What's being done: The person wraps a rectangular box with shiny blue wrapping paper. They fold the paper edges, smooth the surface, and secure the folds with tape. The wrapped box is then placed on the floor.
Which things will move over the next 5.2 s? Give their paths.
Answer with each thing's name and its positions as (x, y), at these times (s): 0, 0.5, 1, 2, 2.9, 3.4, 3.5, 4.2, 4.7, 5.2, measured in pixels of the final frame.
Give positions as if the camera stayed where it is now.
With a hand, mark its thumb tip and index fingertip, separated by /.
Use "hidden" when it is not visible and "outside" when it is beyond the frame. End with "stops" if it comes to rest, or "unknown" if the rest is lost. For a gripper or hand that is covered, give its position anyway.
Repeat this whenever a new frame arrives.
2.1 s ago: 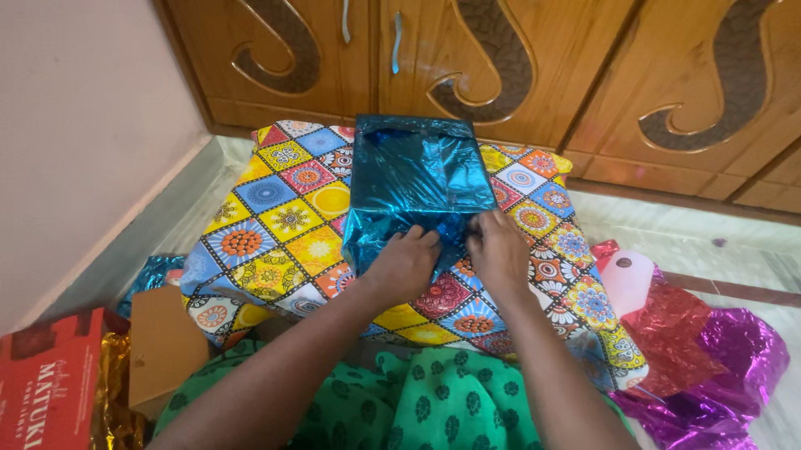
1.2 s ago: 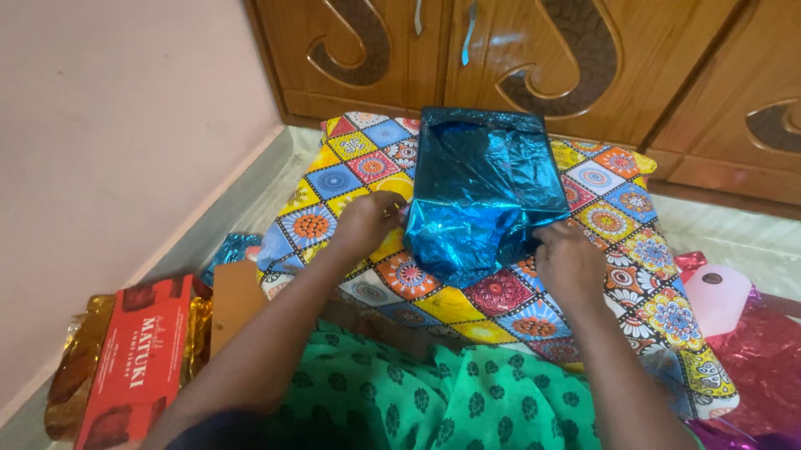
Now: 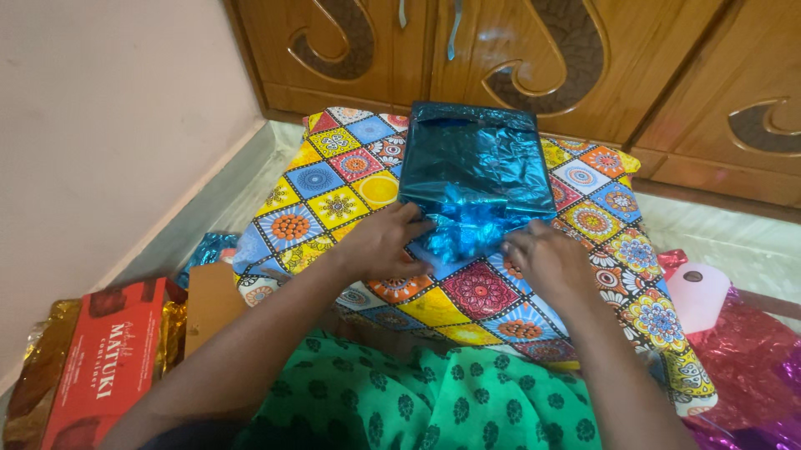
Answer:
box wrapped in shiny blue paper: (474, 175) (473, 171) (473, 177) (475, 177) (474, 165) (471, 165) (472, 165) (499, 153) (488, 167) (441, 173)
left hand: (426, 271)/(430, 227) (436, 219)/(425, 222) (421, 248)/(432, 234) (440, 229)/(438, 214) (438, 217)/(436, 211) (438, 208)/(429, 196) (438, 207)/(429, 190) (450, 111)/(419, 112) (439, 44)/(395, 47) (382, 73)/(347, 62)
right hand: (506, 252)/(509, 246) (502, 230)/(514, 229) (508, 259)/(508, 236) (502, 244)/(511, 233) (500, 229)/(509, 219) (505, 234)/(525, 202) (504, 224)/(524, 200) (570, 162)/(577, 145) (576, 113)/(572, 95) (491, 190)/(491, 136)

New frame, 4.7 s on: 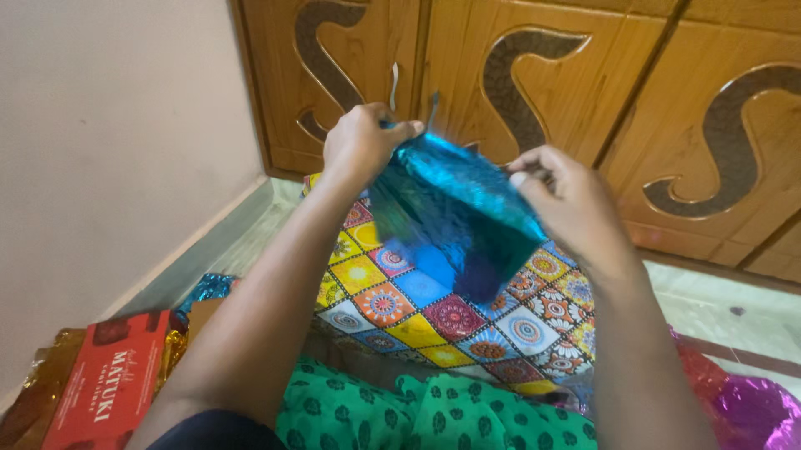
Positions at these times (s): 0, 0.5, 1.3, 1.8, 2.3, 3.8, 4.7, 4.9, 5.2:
box wrapped in shiny blue paper: (453, 215) (417, 217) (438, 234) stops
left hand: (418, 129)/(386, 128) (376, 145)/(350, 136) (406, 271)/(394, 253) (422, 299)/(422, 278) (428, 302)/(428, 273) (420, 278)/(438, 264) (445, 290)/(448, 241) (446, 290)/(453, 243) (446, 283)/(447, 253)
right hand: (510, 178)/(508, 166) (451, 225)/(451, 189) (468, 295)/(472, 274) (464, 300)/(464, 273) (465, 304)/(463, 287) (459, 281)/(469, 266) (458, 301)/(461, 292) stops

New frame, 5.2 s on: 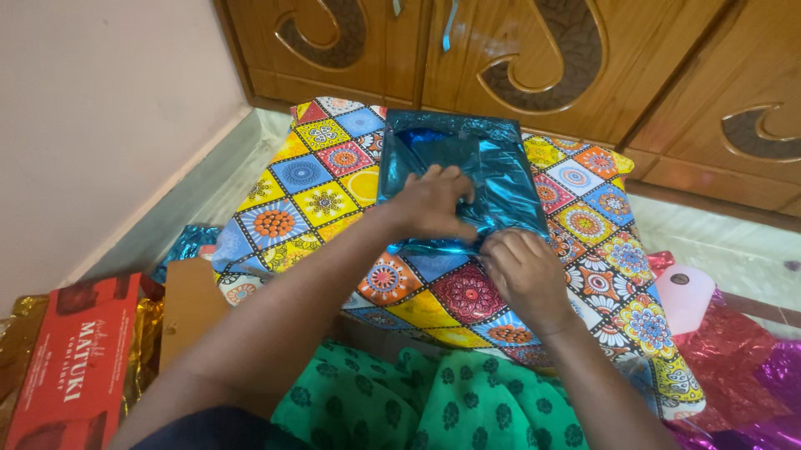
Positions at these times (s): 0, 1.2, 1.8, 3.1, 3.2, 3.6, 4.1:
left hand: (466, 240)/(467, 202) (454, 235)/(470, 201) (405, 236)/(404, 221) (413, 229)/(405, 222) stops
right hand: (483, 261)/(486, 251) (480, 245)/(490, 239) (480, 244)/(492, 238) (514, 252)/(531, 218) (510, 248)/(523, 218) (514, 240)/(520, 216) (506, 232)/(519, 217)

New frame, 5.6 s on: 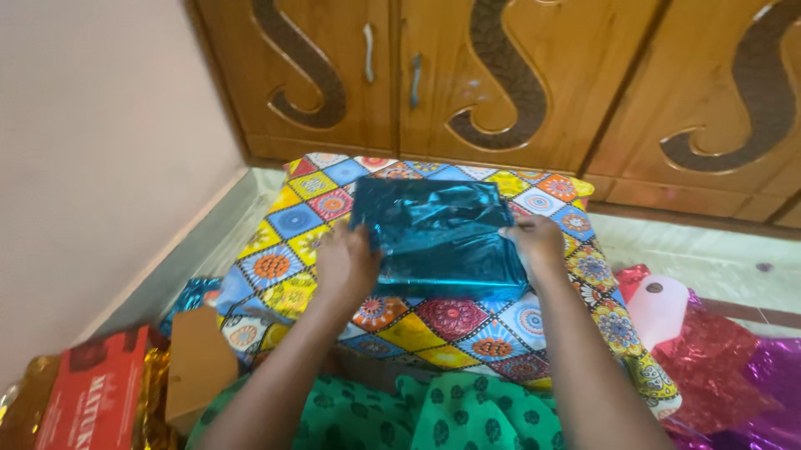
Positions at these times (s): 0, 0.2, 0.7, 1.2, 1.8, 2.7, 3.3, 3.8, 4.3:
box wrapped in shiny blue paper: (436, 238) (439, 243) (435, 247) (441, 240) (437, 237) (399, 229) (433, 217) stops
left hand: (379, 253)/(361, 235) (396, 269)/(378, 243) (498, 210)/(515, 197) (501, 203)/(508, 194) (523, 227)/(502, 197) (477, 249)/(470, 202) (449, 275)/(474, 233) (391, 269)/(383, 254) (389, 265)/(382, 253)
right hand: (503, 233)/(516, 225) (503, 229)/(512, 217) (506, 227)/(509, 219) (533, 254)/(529, 252) (527, 271)/(535, 262) (491, 271)/(491, 263) (495, 265)/(500, 238) (479, 262)/(491, 240) (467, 273)/(481, 248)

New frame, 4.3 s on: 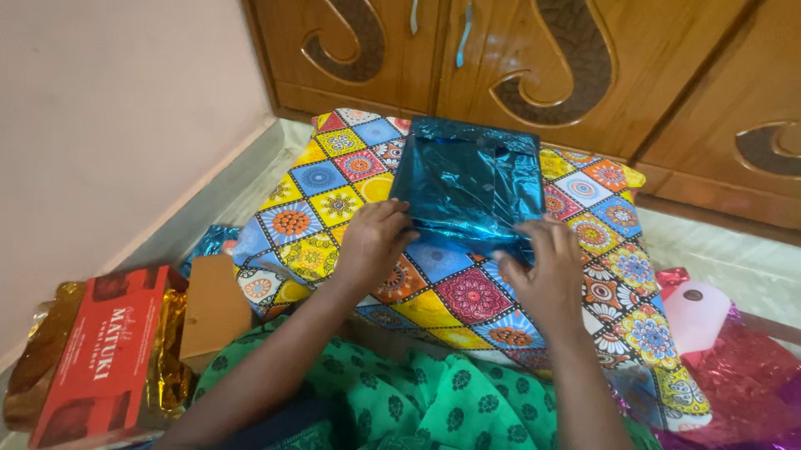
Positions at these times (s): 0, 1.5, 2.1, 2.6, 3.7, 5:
box wrapped in shiny blue paper: (469, 186) (460, 185) (462, 189) (461, 184) (460, 179) (451, 180)
left hand: (414, 238)/(408, 225) (472, 241)/(475, 214) (489, 244)/(486, 228) (488, 234)/(484, 221) (491, 229)/(489, 213) (483, 230)/(478, 222)
right hand: (497, 257)/(517, 232) (501, 238)/(519, 238) (508, 234)/(518, 233) (398, 358)/(394, 347) (306, 245)/(300, 233) (459, 180)/(470, 178)

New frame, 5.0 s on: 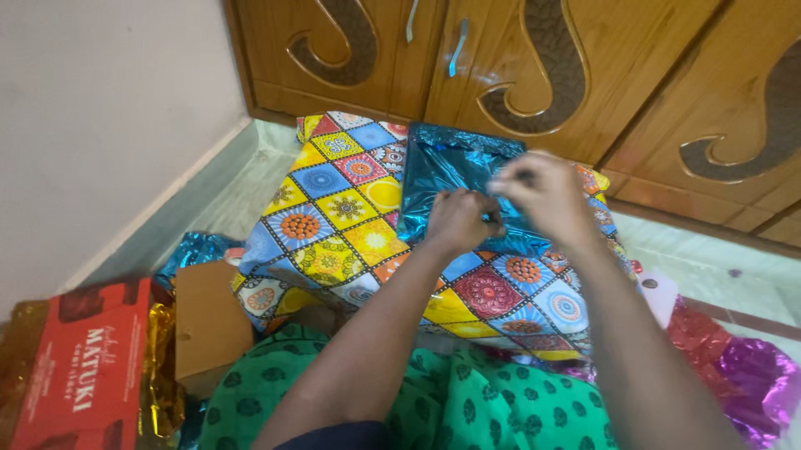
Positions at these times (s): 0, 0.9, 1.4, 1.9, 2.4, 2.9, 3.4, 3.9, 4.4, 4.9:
box wrapped in shiny blue paper: (468, 188) (472, 186) (469, 186) (469, 185) (473, 184) (474, 188) (481, 192) (487, 191) stops
left hand: (500, 235)/(495, 227) (503, 235)/(501, 213) (502, 233)/(512, 221) (505, 232)/(515, 221) (504, 237)/(513, 210) (500, 229)/(496, 205) (470, 243)/(471, 219) (458, 215)/(454, 210) (441, 229)/(435, 221) (443, 222)/(439, 202)
right hand: (494, 188)/(502, 186) (525, 227)/(530, 221) (522, 230)/(525, 224) (525, 260)/(523, 246) (533, 239)/(520, 224) (501, 229)/(522, 227) (506, 229)/(525, 226) (508, 230)/(527, 228) (511, 231)/(529, 230) (513, 221)/(527, 216)

